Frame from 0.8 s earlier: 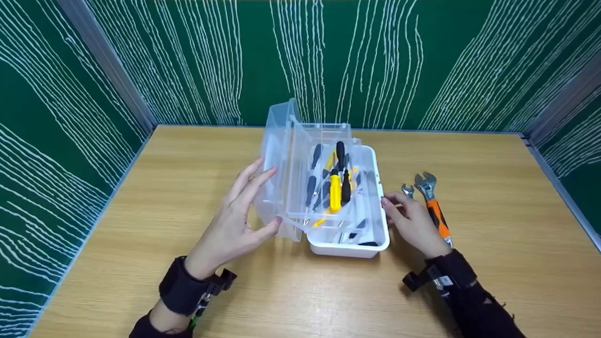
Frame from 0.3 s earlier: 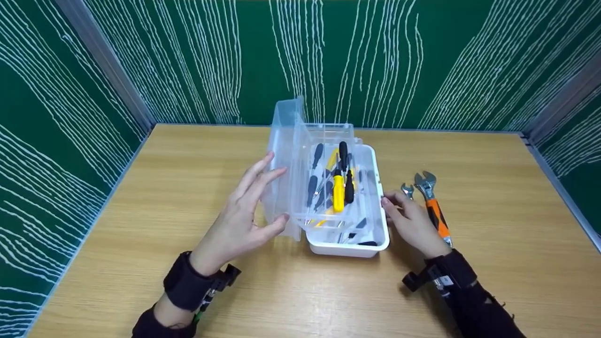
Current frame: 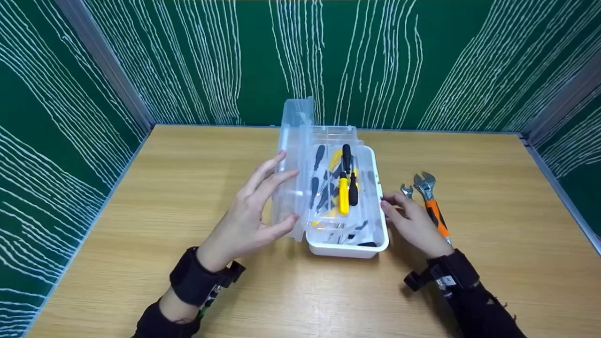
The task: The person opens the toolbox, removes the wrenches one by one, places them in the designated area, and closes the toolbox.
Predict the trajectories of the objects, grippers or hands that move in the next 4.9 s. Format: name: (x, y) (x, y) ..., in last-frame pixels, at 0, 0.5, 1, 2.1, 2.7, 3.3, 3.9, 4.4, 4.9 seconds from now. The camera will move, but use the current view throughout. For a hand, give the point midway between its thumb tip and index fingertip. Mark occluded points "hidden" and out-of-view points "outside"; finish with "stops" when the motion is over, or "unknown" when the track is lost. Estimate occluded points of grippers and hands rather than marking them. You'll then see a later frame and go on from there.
white plastic toolbox with clear hinged lid: (334, 190) (337, 191) (340, 192) (342, 192) (344, 192) (347, 194) (347, 194) (343, 195) (342, 194)
left hand: (310, 192) (327, 193) (347, 198) (384, 213) (394, 216) (398, 228) (389, 222) (336, 179) (335, 179)

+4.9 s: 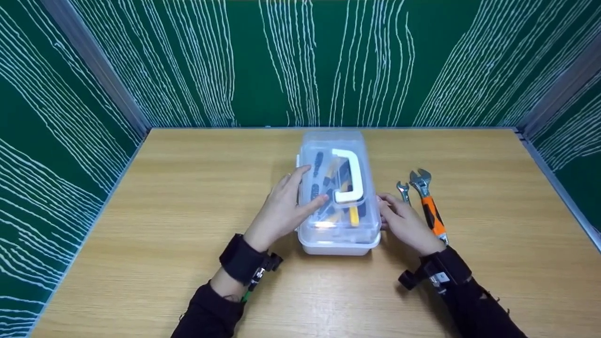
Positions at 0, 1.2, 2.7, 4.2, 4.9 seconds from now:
right hand: (386, 194) (401, 194) (386, 183) (382, 183) (380, 188)

